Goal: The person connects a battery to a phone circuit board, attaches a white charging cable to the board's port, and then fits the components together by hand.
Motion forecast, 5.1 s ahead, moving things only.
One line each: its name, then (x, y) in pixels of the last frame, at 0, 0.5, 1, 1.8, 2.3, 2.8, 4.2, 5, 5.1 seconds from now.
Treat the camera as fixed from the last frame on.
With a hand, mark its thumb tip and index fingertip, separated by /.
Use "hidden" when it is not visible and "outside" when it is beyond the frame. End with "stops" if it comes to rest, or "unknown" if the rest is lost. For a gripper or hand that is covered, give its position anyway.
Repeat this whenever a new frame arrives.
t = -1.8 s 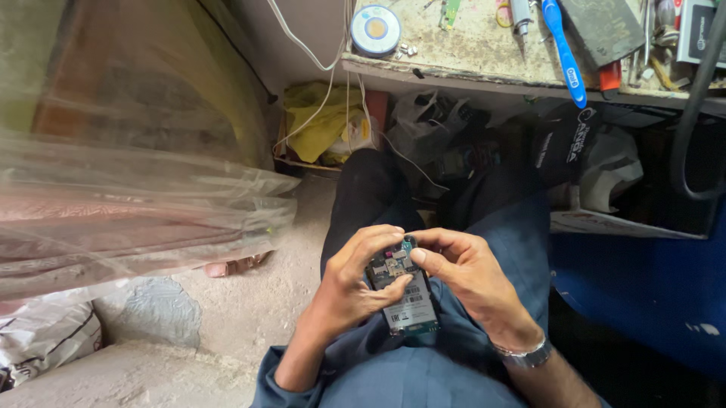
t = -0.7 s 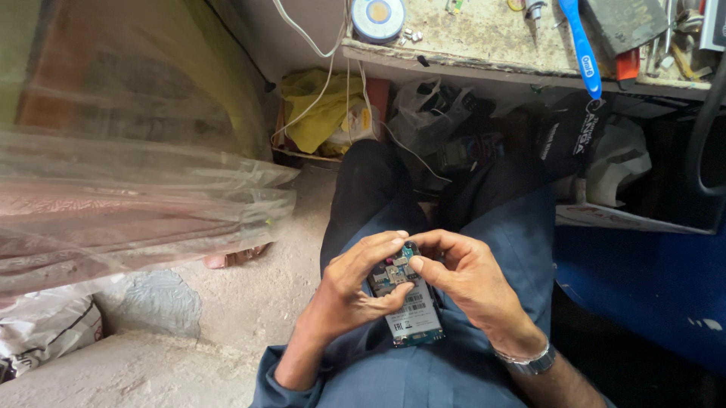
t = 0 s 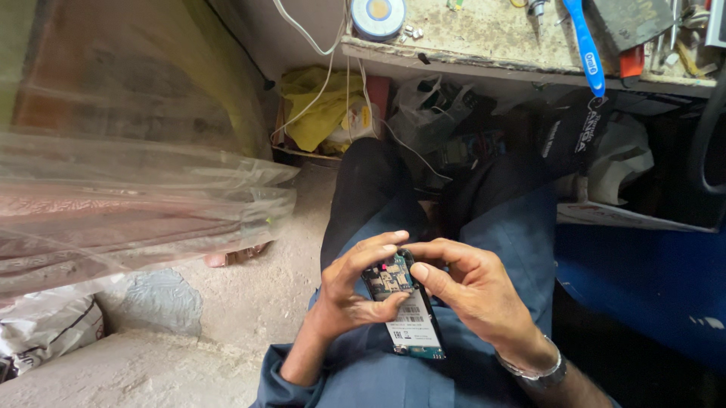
opened phone with blue circuit board: (405, 304) (406, 304) (408, 305) (408, 318) (409, 325) (409, 327) (413, 329) (412, 336) (412, 335)
left hand: (409, 296)/(391, 247) (408, 293)/(398, 246) (410, 297)/(402, 249) (410, 304)/(396, 257) (412, 309)/(393, 263) (410, 310)/(392, 264) (410, 318)/(393, 270) (412, 330)/(390, 285) (411, 330)/(392, 287)
right hand: (418, 269)/(400, 253) (422, 267)/(406, 253) (418, 270)/(406, 252) (415, 272)/(401, 263) (412, 278)/(397, 269) (408, 280)/(394, 273) (412, 290)/(396, 274) (411, 317)/(400, 296) (412, 315)/(401, 296)

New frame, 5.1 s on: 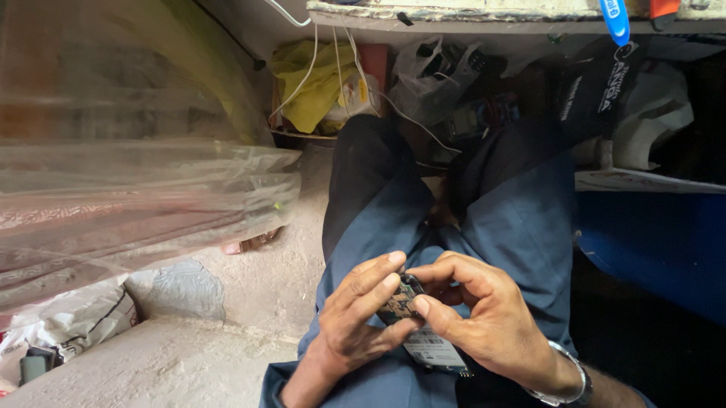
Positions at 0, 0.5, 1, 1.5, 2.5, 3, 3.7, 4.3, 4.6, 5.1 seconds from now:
opened phone with blue circuit board: (420, 324) (422, 317) (418, 316) (407, 303) (403, 293) (403, 288) (415, 297) stops
left hand: (420, 318)/(395, 276) (420, 313)/(400, 268) (418, 308)/(394, 259) (394, 282)/(388, 267) (399, 292)/(400, 271) (398, 283)/(402, 268) (411, 289)/(393, 243) stops
right hand: (419, 303)/(407, 284) (422, 282)/(407, 272) (420, 272)/(407, 268) (406, 291)/(403, 278) (409, 289)/(408, 278) (408, 283)/(412, 275) (426, 261)/(412, 250) (420, 258)/(408, 250) stops

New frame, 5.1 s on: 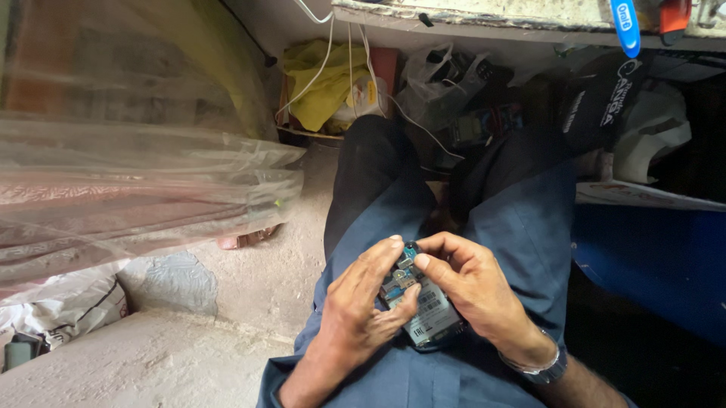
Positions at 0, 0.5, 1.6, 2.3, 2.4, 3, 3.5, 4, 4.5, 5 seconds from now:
left hand: (415, 287)/(398, 241) (413, 289)/(395, 245) (411, 306)/(384, 267) (416, 297)/(389, 259) (417, 299)/(393, 259) (418, 300)/(396, 259) (416, 300)/(397, 258) (412, 302)/(400, 260) (416, 304)/(405, 264) (419, 297)/(380, 236)
right hand: (420, 259)/(410, 253) (424, 261)/(411, 255) (414, 294)/(406, 283) (421, 278)/(409, 274) (421, 274)/(409, 274) (418, 275)/(411, 277) (419, 275)/(412, 274) (417, 274)/(409, 272) (419, 274)/(419, 278) (427, 259)/(414, 261)

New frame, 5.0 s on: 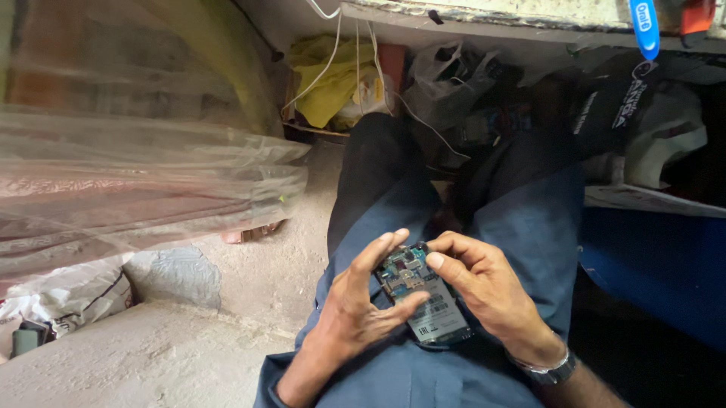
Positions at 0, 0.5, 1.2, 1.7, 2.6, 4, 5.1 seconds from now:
opened phone with blue circuit board: (422, 296) (412, 285) (412, 286) (411, 293) (410, 286) (395, 274) (395, 262)
left hand: (424, 297)/(385, 234) (404, 275)/(397, 247) (398, 271)/(394, 228) (404, 274)/(399, 221) (398, 268)/(396, 220) (385, 244)/(361, 198) (400, 270)/(386, 231)
right hand: (432, 258)/(419, 260) (435, 254)/(423, 251) (424, 273)/(422, 260) (417, 287)/(410, 261) (426, 271)/(418, 253) (421, 254)/(411, 242) (422, 271)/(419, 258)

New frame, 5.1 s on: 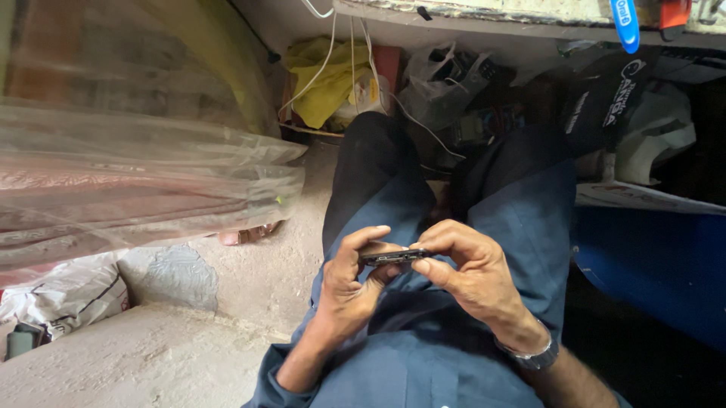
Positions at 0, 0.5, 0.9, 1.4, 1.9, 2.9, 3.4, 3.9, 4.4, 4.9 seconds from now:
opened phone with blue circuit board: (392, 260) (417, 274) (413, 275) (409, 273) (401, 254) (396, 257) (396, 257) (405, 270) (406, 281) (390, 272)
left hand: (398, 268)/(384, 228) (414, 284)/(391, 217) (420, 274)/(414, 237) (410, 252)/(415, 243) (409, 257)/(405, 245) (405, 263)/(405, 250) (404, 263)/(404, 250) (400, 261)/(404, 251) (396, 262)/(407, 249) (377, 253)/(386, 241)
right hand: (419, 268)/(417, 256) (434, 226)/(429, 233) (432, 230)/(426, 235) (429, 234)/(423, 232) (427, 246)/(420, 236) (424, 261)/(418, 246) (423, 261)/(417, 246) (423, 255)/(416, 244) (421, 256)/(417, 248) (458, 223)/(452, 206)

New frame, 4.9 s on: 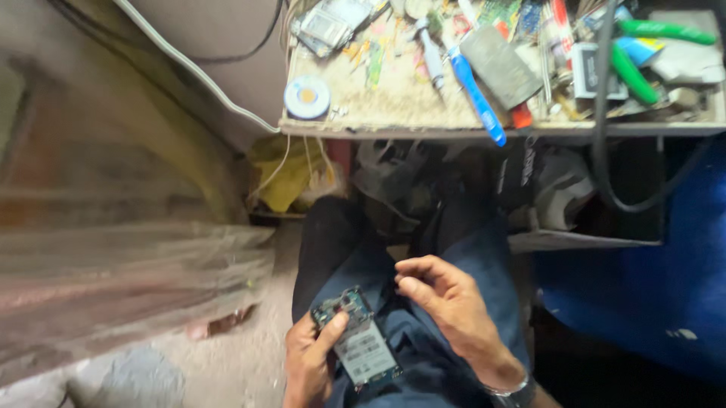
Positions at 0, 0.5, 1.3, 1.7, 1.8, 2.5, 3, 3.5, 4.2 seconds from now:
opened phone with blue circuit board: (356, 338) (343, 325) (346, 334) (337, 333) (334, 332) (348, 295) (345, 314) (306, 331) (318, 320)
silver-white phone battery: hidden hidden (528, 63) (527, 59) (530, 58) (405, 309) (355, 329) (319, 335) (328, 330)
left hand: (341, 321)/(349, 308) (327, 316)/(329, 302) (328, 321)/(329, 306) (320, 321)/(322, 306) (317, 319)/(318, 305) (334, 273)/(338, 262) (330, 292)/(334, 283) (278, 311)/(281, 303) (298, 299)/(304, 291)
right hand: (404, 282)/(397, 267) (508, 97)/(548, 45) (514, 60)/(531, 27) (515, 60)/(530, 29) (521, 44)/(516, 36) (412, 295)/(400, 261) (362, 332)/(370, 324) (421, 249)/(421, 235) (328, 191)/(330, 177)

